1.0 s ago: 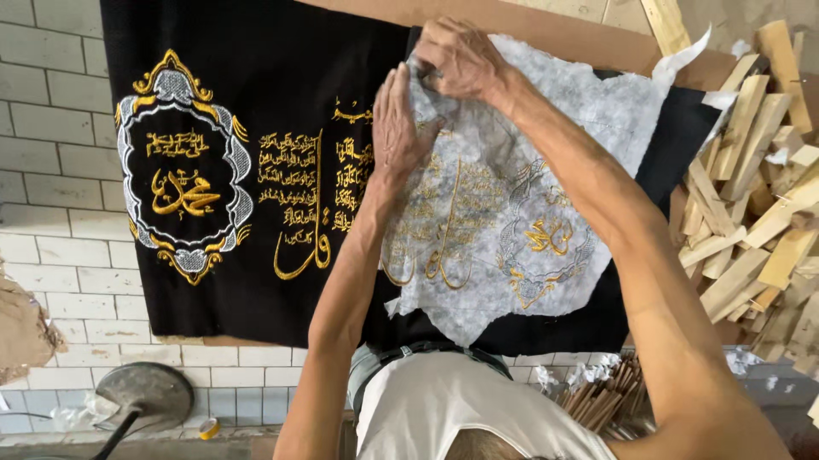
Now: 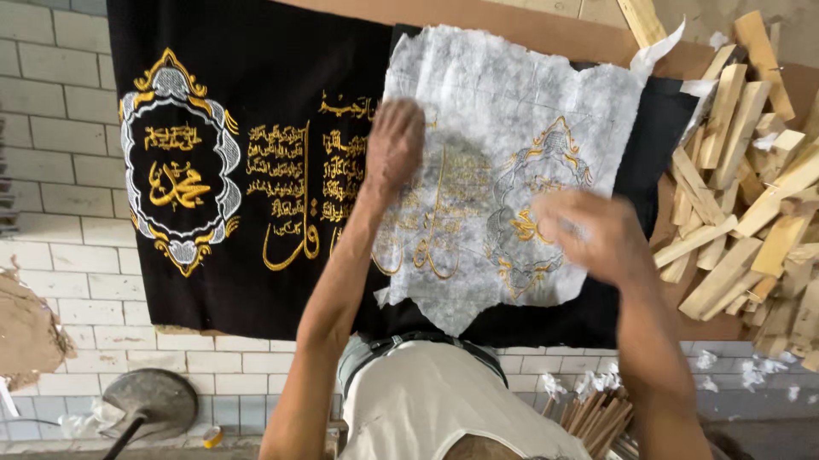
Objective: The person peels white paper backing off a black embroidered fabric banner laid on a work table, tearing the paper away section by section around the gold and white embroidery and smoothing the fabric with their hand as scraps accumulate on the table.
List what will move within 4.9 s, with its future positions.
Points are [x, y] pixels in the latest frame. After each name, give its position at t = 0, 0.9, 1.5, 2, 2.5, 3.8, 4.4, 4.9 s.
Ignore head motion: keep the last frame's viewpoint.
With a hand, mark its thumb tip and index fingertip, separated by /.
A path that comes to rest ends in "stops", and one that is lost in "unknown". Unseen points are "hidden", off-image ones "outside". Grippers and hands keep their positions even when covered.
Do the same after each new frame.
large torn strip of white backing paper: [550, 70] [544, 71] [557, 82] [577, 93] [638, 136] [632, 151] [603, 203] [566, 274]
left hand: [417, 115]/[425, 101] [436, 125]/[393, 41] [428, 125]/[390, 61] [480, 160]/[458, 90] [488, 149]/[467, 77] [553, 137]/[563, 99] [583, 147]/[611, 120] [577, 182]/[597, 162]
right hand: [548, 222]/[546, 208] [389, 79]/[403, 75] [491, 119]/[502, 111] [513, 118]/[523, 131] [660, 167]/[693, 141] [629, 180]/[649, 162] [579, 159]/[589, 166] [541, 307]/[566, 301]

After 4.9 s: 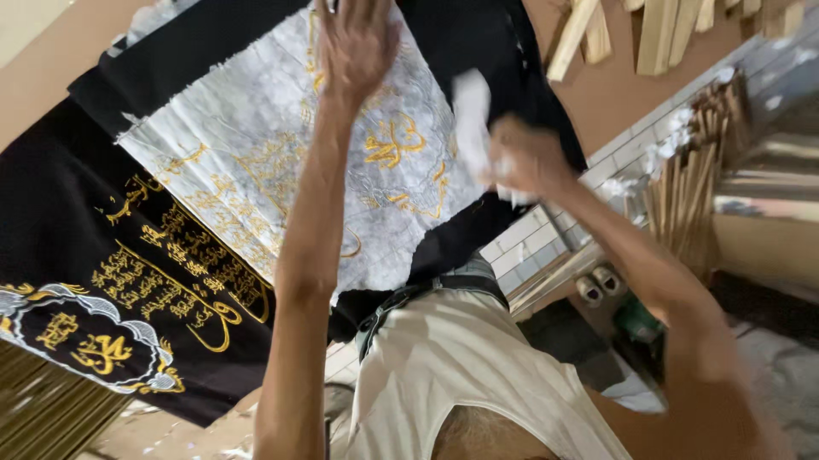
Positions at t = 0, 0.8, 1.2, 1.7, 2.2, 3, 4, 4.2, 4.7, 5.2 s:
large torn strip of white backing paper: [476, 134] [602, 271] [490, 157] [284, 79] [313, 4] outside stops
small white paper scrap: hidden hidden hidden hidden hidden hidden outside outside [384, 19] [417, 15]
left hand: [406, 34]/outside [434, 100]/[424, 57] [493, 236]/[449, 166] [312, 71]/[285, 73] [325, 16]/[296, 23] [312, 39]/[286, 19] [311, 35]/[289, 13] [312, 28]/[288, 14] [315, 23]/[289, 13] [309, 22]/[285, 11]
right hand: [477, 184]/[496, 161] [522, 270]/[521, 268] [522, 158]/[506, 133] [389, 43]/[356, 21] [402, 30]/[400, 32] [347, 8]/outside outside outside outside outside

